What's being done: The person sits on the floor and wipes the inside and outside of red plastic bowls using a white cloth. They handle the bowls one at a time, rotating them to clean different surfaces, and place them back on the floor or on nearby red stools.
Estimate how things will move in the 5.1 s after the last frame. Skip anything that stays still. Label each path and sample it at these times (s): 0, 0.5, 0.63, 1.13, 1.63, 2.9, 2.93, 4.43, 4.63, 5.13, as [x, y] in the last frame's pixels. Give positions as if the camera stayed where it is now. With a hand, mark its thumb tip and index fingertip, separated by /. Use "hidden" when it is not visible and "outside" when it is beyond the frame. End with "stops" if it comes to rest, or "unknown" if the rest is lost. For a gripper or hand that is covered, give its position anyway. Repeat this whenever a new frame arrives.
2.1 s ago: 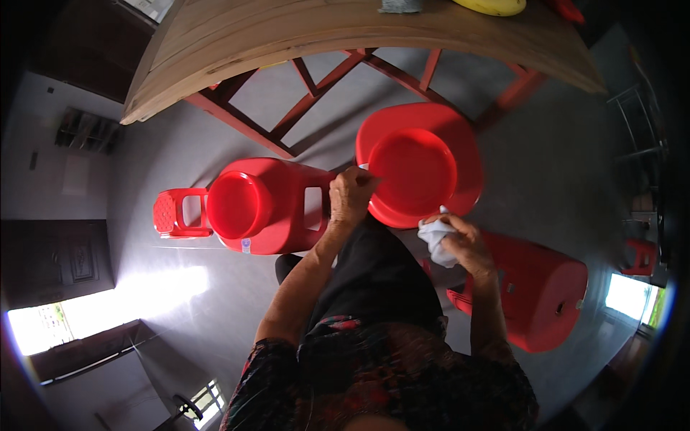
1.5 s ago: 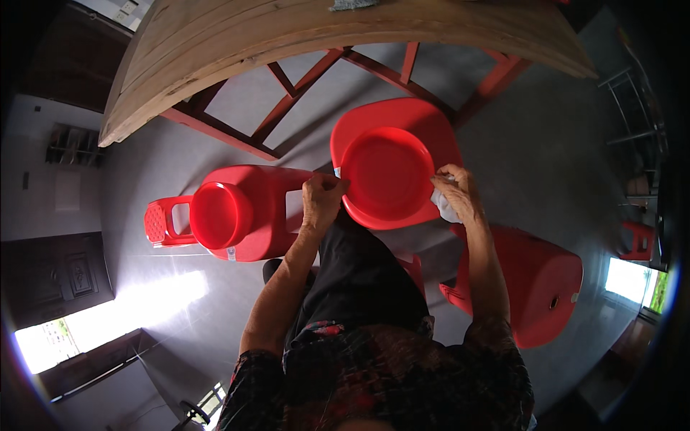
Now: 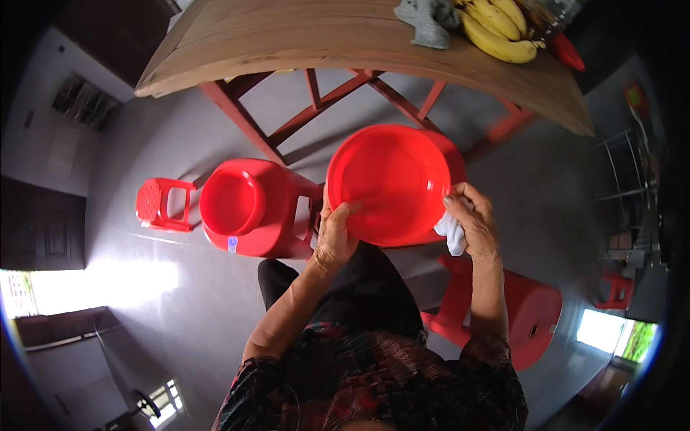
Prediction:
red plastic bowl: [388, 184] [331, 191] [326, 197] [338, 202] [337, 207] [284, 215] [284, 215] [300, 225] [295, 224] [291, 224]
white cloth: [452, 228] [348, 166] [345, 202] [330, 184] [309, 207] [299, 239] [301, 238] [286, 208] [309, 212] [289, 255]
left hand: [353, 204]/[351, 179] [309, 222]/[290, 188] [299, 217]/[287, 194] [308, 220]/[302, 199] [299, 222]/[300, 206] [253, 223]/[239, 198] [254, 222]/[238, 196] [257, 232]/[265, 218] [255, 231]/[258, 217] [249, 230]/[251, 214]
right hand: [452, 196]/[456, 203] [349, 195]/[338, 169] [347, 224]/[337, 207] [333, 202]/[330, 187] [323, 225]/[315, 210] [307, 256]/[294, 245] [309, 254]/[297, 243] [297, 229]/[280, 211] [316, 229]/[306, 207] [300, 265]/[282, 256]

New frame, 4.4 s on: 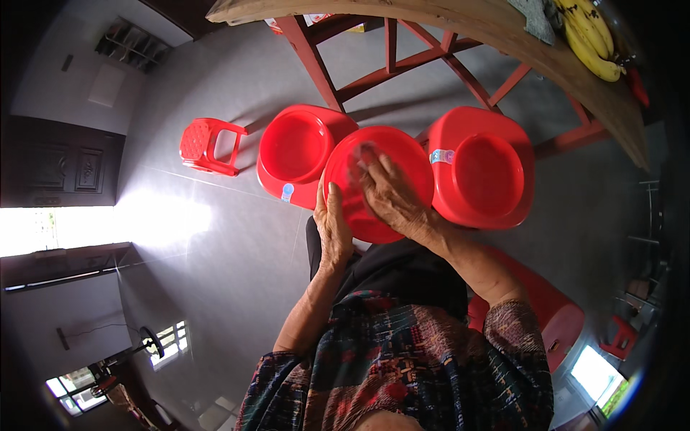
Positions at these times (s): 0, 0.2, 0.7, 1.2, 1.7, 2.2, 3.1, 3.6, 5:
red plastic bowl: [377, 183] [372, 181] [369, 181] [370, 176] [377, 174] [373, 191] [390, 195] [385, 182] [366, 175]
white cloth: [362, 164] [385, 172] [357, 214] [372, 203] [378, 206] [393, 191] [349, 163] [397, 138] [336, 182]
left hand: [329, 184]/[336, 171] [327, 182]/[329, 168] [322, 179]/[321, 164] [332, 160]/[332, 148] [343, 169]/[322, 146] [331, 188]/[330, 171] [338, 184]/[350, 173] [341, 179]/[339, 164] [317, 181]/[318, 163]
right hand: [370, 188]/[356, 165] [389, 191]/[383, 166] [367, 226]/[351, 213] [370, 220]/[367, 206] [376, 226]/[373, 214] [406, 210]/[398, 201] [357, 187]/[351, 177] [393, 163]/[387, 152] [347, 210]/[333, 194]

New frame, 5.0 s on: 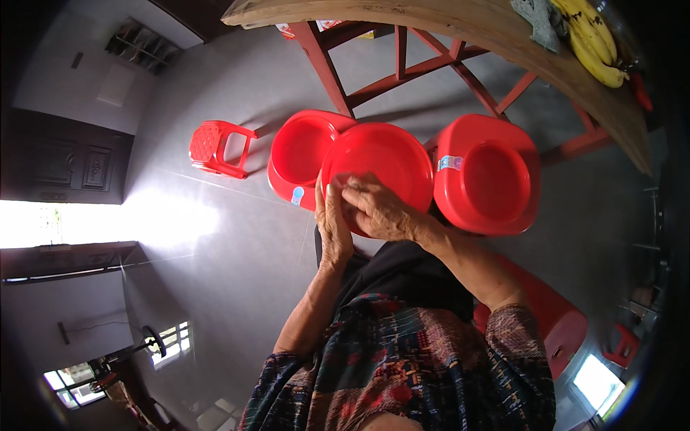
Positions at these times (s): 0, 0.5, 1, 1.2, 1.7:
white cloth: [347, 185] [382, 174] [434, 159] [367, 203] [381, 182]
left hand: [329, 183]/[329, 166] [379, 218]/[359, 182] [388, 217]/[385, 199] [388, 217]/[386, 196] [391, 227]/[391, 216]
right hand: [357, 213]/[344, 197] [401, 229]/[398, 224] [407, 190]/[416, 144] [368, 220]/[365, 202] [380, 194]/[376, 175]

